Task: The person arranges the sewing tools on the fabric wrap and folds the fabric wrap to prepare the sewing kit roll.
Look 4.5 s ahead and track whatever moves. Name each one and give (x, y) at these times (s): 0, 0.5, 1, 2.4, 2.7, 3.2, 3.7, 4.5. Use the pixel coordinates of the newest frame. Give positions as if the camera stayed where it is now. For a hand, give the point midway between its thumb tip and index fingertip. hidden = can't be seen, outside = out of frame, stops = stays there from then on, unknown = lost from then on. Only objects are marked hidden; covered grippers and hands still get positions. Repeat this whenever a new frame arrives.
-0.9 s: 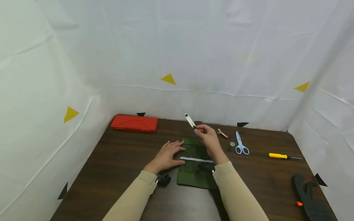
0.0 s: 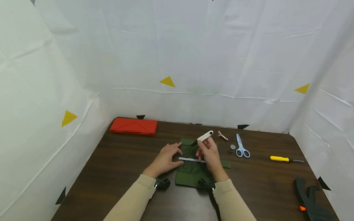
white thread snips: (202, 138) (195, 142) (191, 144) (187, 147) (186, 149) (184, 152) (183, 155) (183, 156)
right hand: (198, 139) (192, 141) (190, 143) (188, 141) (188, 143) (186, 146) (185, 148) (188, 145)

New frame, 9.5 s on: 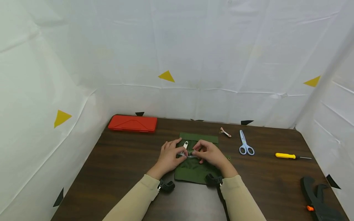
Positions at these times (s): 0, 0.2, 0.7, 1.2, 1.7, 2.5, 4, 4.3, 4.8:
left hand: (188, 155) (188, 154) (188, 154) (188, 153) (188, 152) (188, 152) (188, 146) (193, 150) (195, 155)
right hand: (194, 150) (193, 150) (193, 151) (192, 151) (191, 151) (191, 153) (190, 152) (193, 147) (232, 130)

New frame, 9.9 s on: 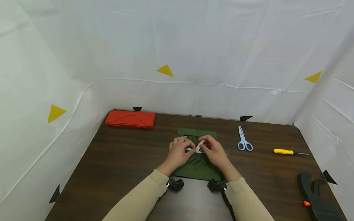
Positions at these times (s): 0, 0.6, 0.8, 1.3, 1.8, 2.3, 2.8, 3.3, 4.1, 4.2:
small pink and white clip: (199, 146) (198, 147) (198, 147) (198, 150) (197, 152) (197, 153) (197, 152) (192, 149) (191, 148) (189, 148)
left hand: (196, 149) (196, 150) (196, 150) (196, 149) (196, 149) (197, 151) (199, 156) (195, 155) (197, 148) (197, 147)
right hand: (199, 141) (198, 141) (198, 141) (197, 144) (196, 143) (196, 145) (206, 138) (254, 129) (239, 136) (239, 136)

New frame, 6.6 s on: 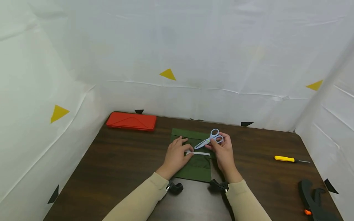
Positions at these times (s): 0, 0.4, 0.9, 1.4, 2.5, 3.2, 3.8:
light blue scissors: (209, 141) (208, 141) (206, 142) (204, 141) (199, 146) (196, 150) (196, 150)
right hand: (213, 135) (213, 136) (211, 135) (209, 134) (202, 139) (201, 140) (199, 147)

